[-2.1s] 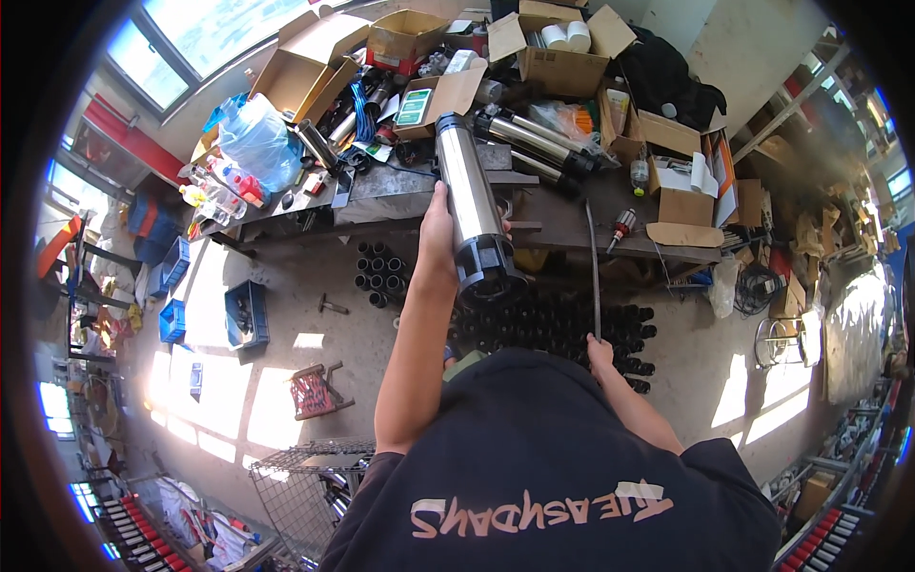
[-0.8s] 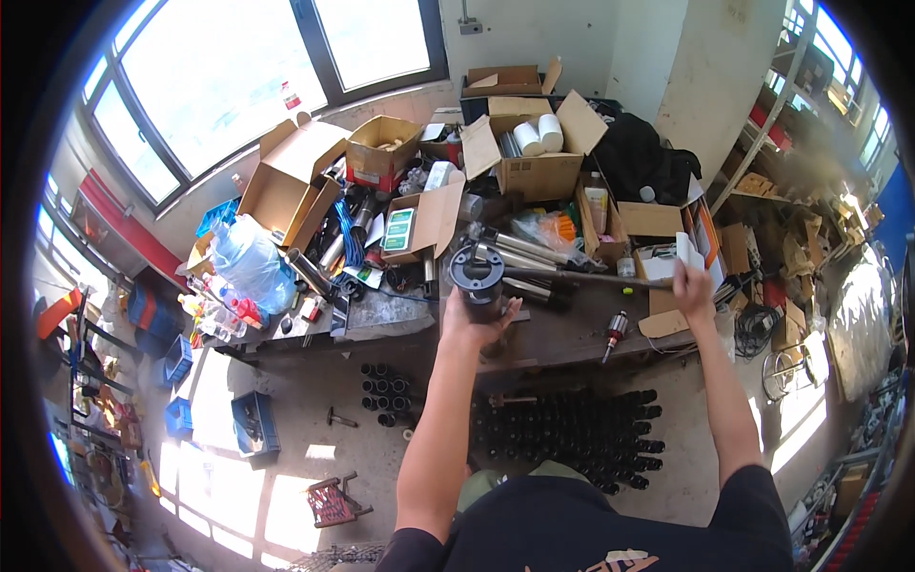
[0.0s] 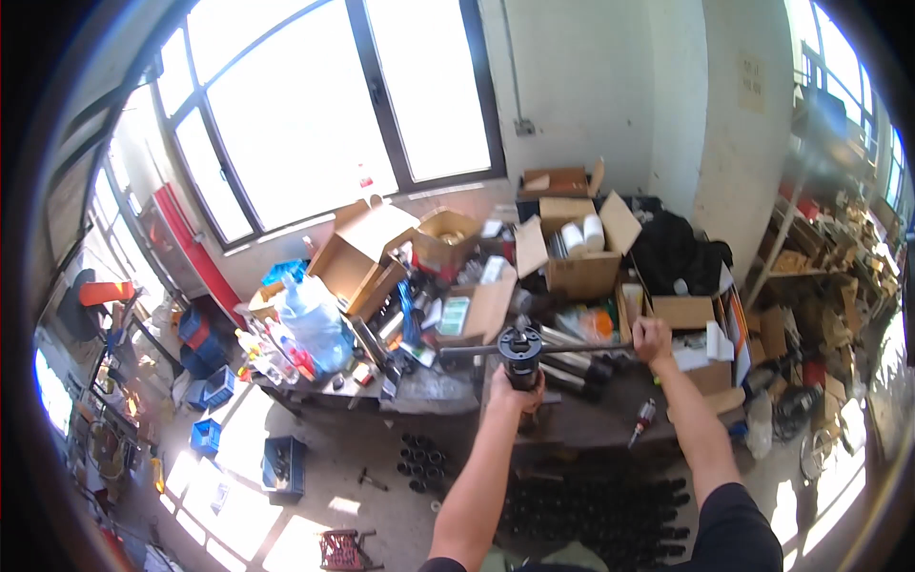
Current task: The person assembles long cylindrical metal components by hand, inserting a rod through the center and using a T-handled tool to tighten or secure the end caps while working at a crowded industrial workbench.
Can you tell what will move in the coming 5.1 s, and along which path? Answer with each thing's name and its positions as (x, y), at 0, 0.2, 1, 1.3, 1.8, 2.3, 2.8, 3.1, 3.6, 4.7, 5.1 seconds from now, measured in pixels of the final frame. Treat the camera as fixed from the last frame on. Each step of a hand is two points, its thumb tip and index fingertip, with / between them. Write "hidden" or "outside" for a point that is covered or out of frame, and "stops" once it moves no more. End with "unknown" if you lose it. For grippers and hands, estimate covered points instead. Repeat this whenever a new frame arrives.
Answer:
steel cylinder with black end caps: (523, 375) (510, 391) (493, 450) (483, 467) (476, 473) (477, 467) (441, 478) outside outside hidden hidden
steel cylinder with black end caps: hidden hidden hidden hidden hidden hidden hidden hidden hidden (393, 532) (475, 396)
long flat metal bar: (550, 347) (569, 362) (616, 458) (613, 444) (612, 456) (617, 459) (615, 462) (621, 456) (618, 453) (625, 488) (625, 486)
left hand: (502, 357)/(513, 362) (504, 369)/(515, 370) (468, 426)/(511, 435) (459, 442)/(506, 455) (458, 460)/(492, 463) (448, 449)/(492, 455) (447, 486)/(453, 473) outside outside (394, 561)/(388, 551) (490, 396)/(476, 380)
right hand: (639, 332)/(639, 337) (670, 344)/(669, 350) (605, 501)/(603, 517) (601, 484)/(599, 486) (603, 498)/(599, 501) (605, 507)/(604, 504) (603, 502)/(604, 508) (606, 496)/(607, 501) (604, 492)/(610, 496) (612, 555)/(610, 561) (619, 549)/(619, 564)

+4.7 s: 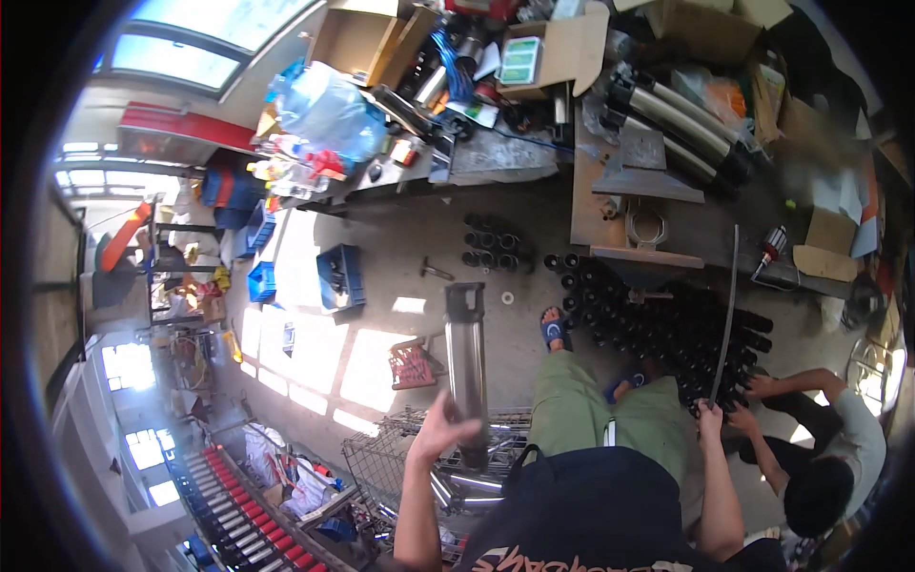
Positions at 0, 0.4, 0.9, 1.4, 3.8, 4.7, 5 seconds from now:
steel cylinder with black end caps: (467, 372) (613, 183) (643, 159) (678, 193) (647, 181) (673, 181) (641, 181)
long flat metal bar: (731, 317) (740, 325) (750, 316) (772, 265) (610, 53) (735, 144) (701, 184)
left hand: (471, 418)/(463, 397) (644, 189)/(615, 151) (679, 110)/(622, 87) (674, 223)/(714, 181) (701, 141)/(654, 107) (728, 166)/(684, 122) (696, 153)/(648, 116)
right hand: (699, 399)/(695, 405) (714, 405)/(707, 420) (719, 417)/(712, 432) (805, 386)/(807, 395) (481, 59)/(485, 54) outside (848, 452)/(802, 466)

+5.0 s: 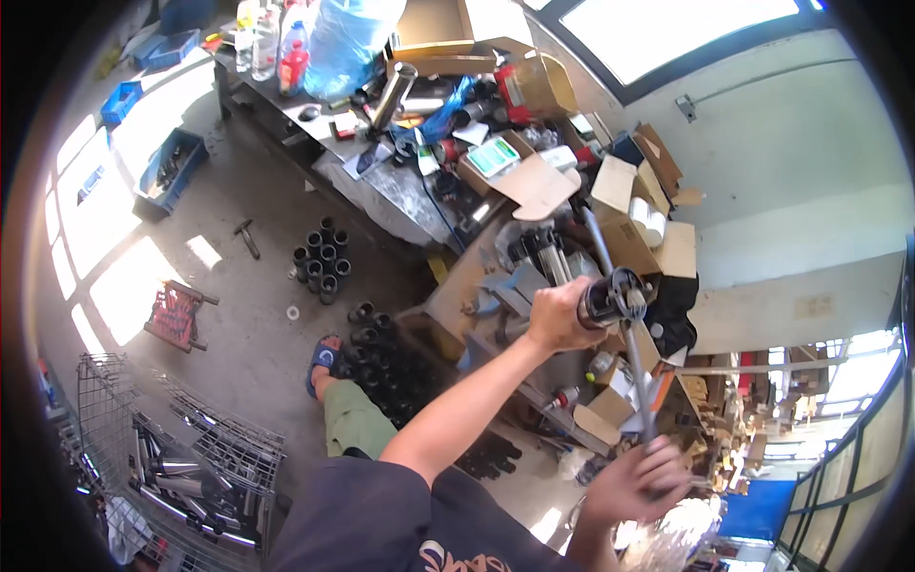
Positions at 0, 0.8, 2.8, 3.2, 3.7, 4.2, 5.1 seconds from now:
steel cylinder with black end caps: (558, 316) (568, 339) (583, 324) (558, 305) (563, 316) (571, 328) (477, 391)
long flat metal bar: (629, 343) (628, 308) (594, 282) (593, 265) (603, 297) (604, 324) (528, 446)
left hand: (604, 323)/(597, 288) (610, 383)/(612, 402) (486, 322)/(470, 318) (532, 261)/(516, 229) (548, 235)/(545, 189) (559, 197)/(593, 171) (483, 382)/(466, 403)
right hand: (687, 477)/(653, 492) (650, 162)/(655, 166) (654, 272)/(668, 267) (636, 284)/(641, 281) (649, 367)/(653, 368) (619, 415)/(622, 416) (484, 482)/(476, 494)

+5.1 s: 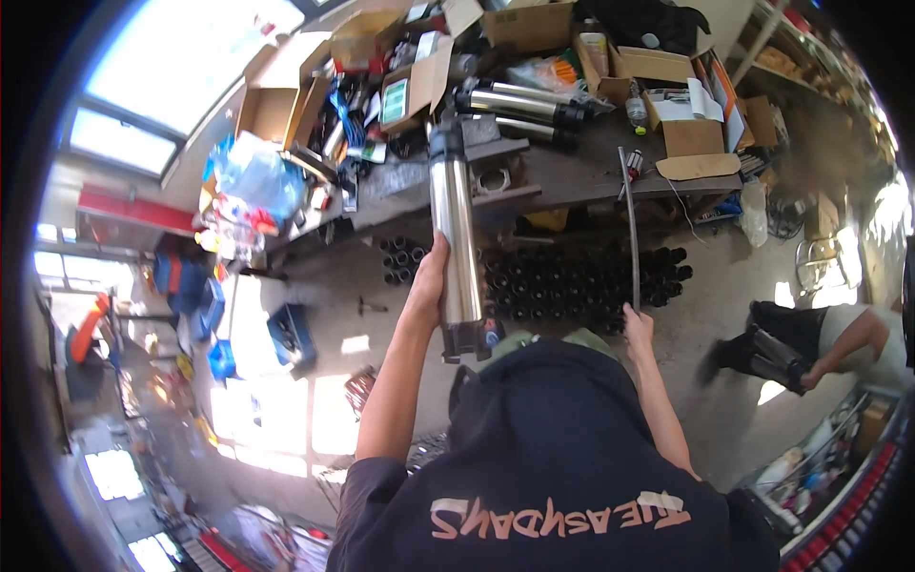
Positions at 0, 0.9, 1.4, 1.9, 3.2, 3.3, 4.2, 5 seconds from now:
steel cylinder with black end caps: (455, 240) (459, 194) (482, 206) (464, 216) (440, 202) (440, 203) (439, 223) (409, 225)
long flat metal bar: (633, 236) (617, 227) (620, 228) stops
left hand: (438, 232)/(469, 254) (421, 194)/(498, 205) (449, 203)/(509, 191) (430, 205)/(480, 199) (401, 203)/(464, 188) (400, 204)/(465, 195) (402, 218)/(459, 216) (375, 228)/(433, 216)
right hand: (626, 302)/(626, 318) (615, 282)/(609, 292) (616, 287)/(613, 295) (615, 289)/(613, 298) (614, 293)/(614, 300) (613, 294)/(613, 301) (618, 298)/(620, 303) (618, 298)/(621, 304)

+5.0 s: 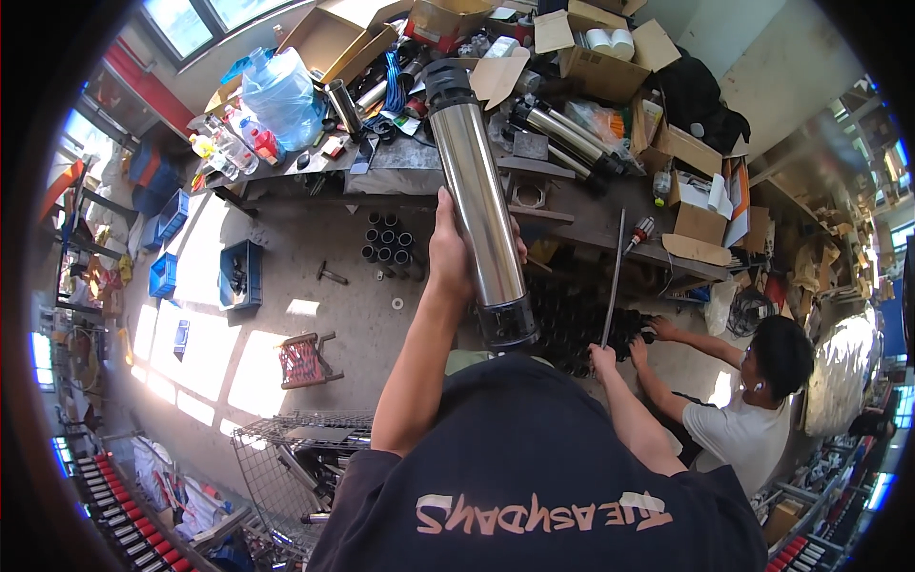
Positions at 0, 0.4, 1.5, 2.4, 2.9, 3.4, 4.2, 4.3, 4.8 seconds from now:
steel cylinder with black end caps: (479, 204) (473, 211) (522, 228) (524, 150) (539, 143) (536, 158) (521, 144) (528, 145) (544, 157)
long flat metal bar: (615, 286) (613, 287) (609, 294) (645, 176) (605, 135) (579, 184) (485, 169) (481, 174) (499, 166)
left hand: (443, 192)/(505, 206) (430, 197)/(499, 214) (509, 198)/(542, 210) (513, 121)/(520, 130) (490, 27)/(491, 41) (549, 57)/(554, 38) (529, 144)/(535, 121) (538, 142)/(545, 115) (466, 161)/(480, 171)
right hand: (590, 343)/(591, 350) (586, 343)/(588, 348) (591, 351)/(588, 370) (706, 237)/(713, 244) (703, 230)/(716, 238) (554, 312)/(553, 344) (478, 315)/(488, 352) (439, 309)/(436, 336) (372, 220)/(361, 228)

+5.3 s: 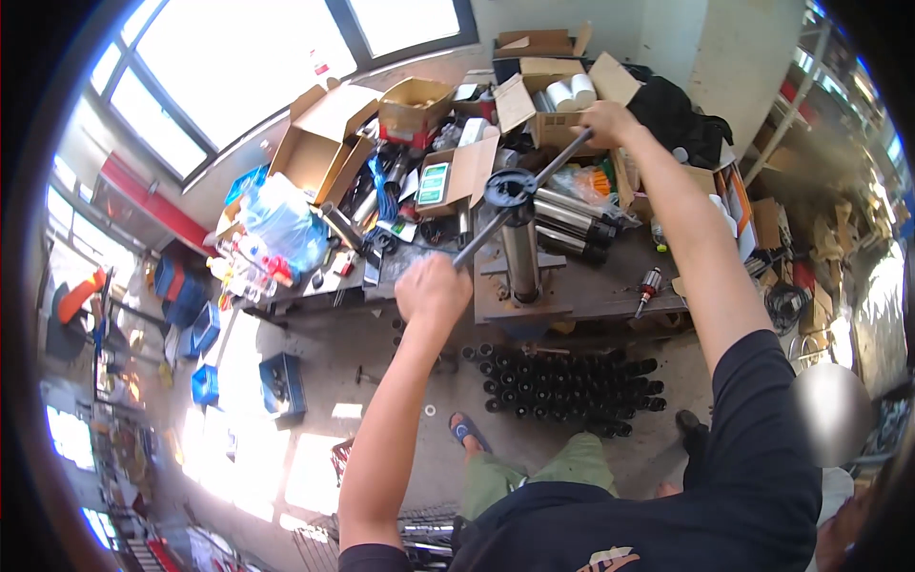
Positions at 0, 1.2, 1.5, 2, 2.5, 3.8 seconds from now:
steel cylinder with black end caps: (519, 246) (507, 246) (523, 258) (484, 279) (530, 342) (470, 332)
long flat metal bar: (518, 200) (524, 198) (526, 209) (638, 269) (626, 313) (602, 304)
left hand: (458, 274)/(444, 279) (430, 176)/(418, 173) (490, 273)/(510, 255) (477, 315)/(460, 274) (496, 319)/(554, 337) (434, 336)/(457, 320)
right hand: (575, 134)/(589, 135) (641, 229)/(659, 226) (631, 223)/(641, 218) (681, 319)/(684, 324) (602, 360)/(604, 368) (579, 335)/(584, 339)

